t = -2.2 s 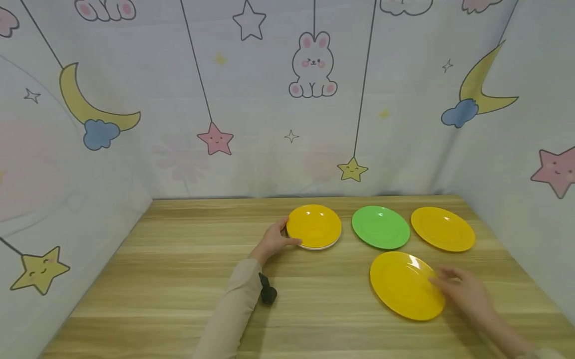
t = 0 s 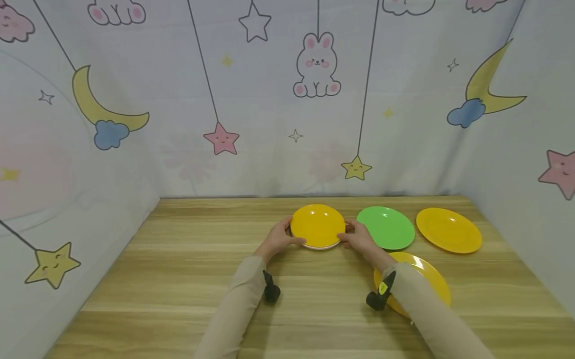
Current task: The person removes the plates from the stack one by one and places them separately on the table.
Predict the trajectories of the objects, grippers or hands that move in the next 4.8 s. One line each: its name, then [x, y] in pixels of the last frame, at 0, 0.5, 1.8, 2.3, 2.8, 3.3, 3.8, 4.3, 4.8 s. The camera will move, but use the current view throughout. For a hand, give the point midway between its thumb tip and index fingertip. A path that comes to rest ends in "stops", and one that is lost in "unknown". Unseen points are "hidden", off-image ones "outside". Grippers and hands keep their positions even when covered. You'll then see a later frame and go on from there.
small yellow plate: [318, 225] [317, 225] [314, 225] [310, 226] [303, 226] [286, 222] [269, 222] [261, 222] [256, 227]
left hand: [295, 226] [291, 223] [287, 223] [283, 221] [276, 220] [260, 216] [243, 216] [235, 218] [231, 222]

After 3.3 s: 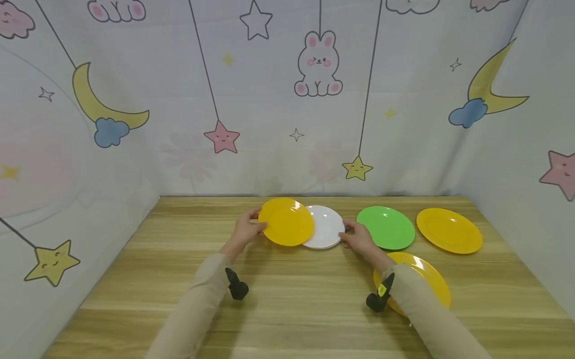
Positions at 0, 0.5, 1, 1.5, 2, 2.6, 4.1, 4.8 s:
small yellow plate: [287, 221] [270, 221] [261, 221] [256, 226] stops
left hand: [261, 215] [243, 215] [235, 217] [231, 221] [234, 224] [233, 229] [253, 217] [281, 220]

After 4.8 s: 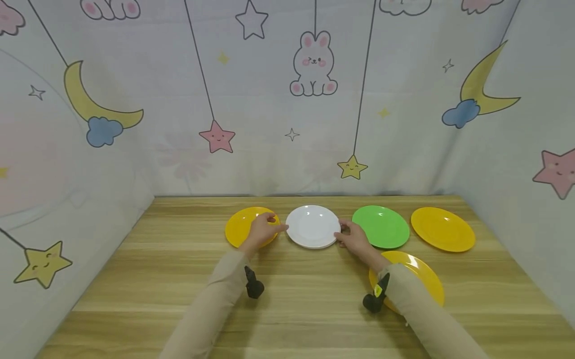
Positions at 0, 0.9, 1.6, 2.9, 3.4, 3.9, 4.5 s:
white plate: [313, 226] [313, 226] [313, 226] [313, 222] [313, 221] [300, 217] [279, 213]
left hand: [277, 220] [289, 227] [288, 229] [288, 219] [287, 218] [274, 213] [255, 211]

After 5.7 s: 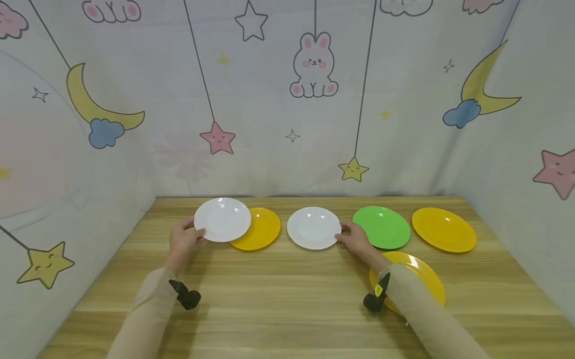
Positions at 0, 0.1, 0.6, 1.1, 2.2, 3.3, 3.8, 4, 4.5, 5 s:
white plate: [223, 219] [219, 220] [200, 224] [195, 230] stops
left hand: [197, 223] [194, 225] [176, 233] [171, 238] [174, 242] stops

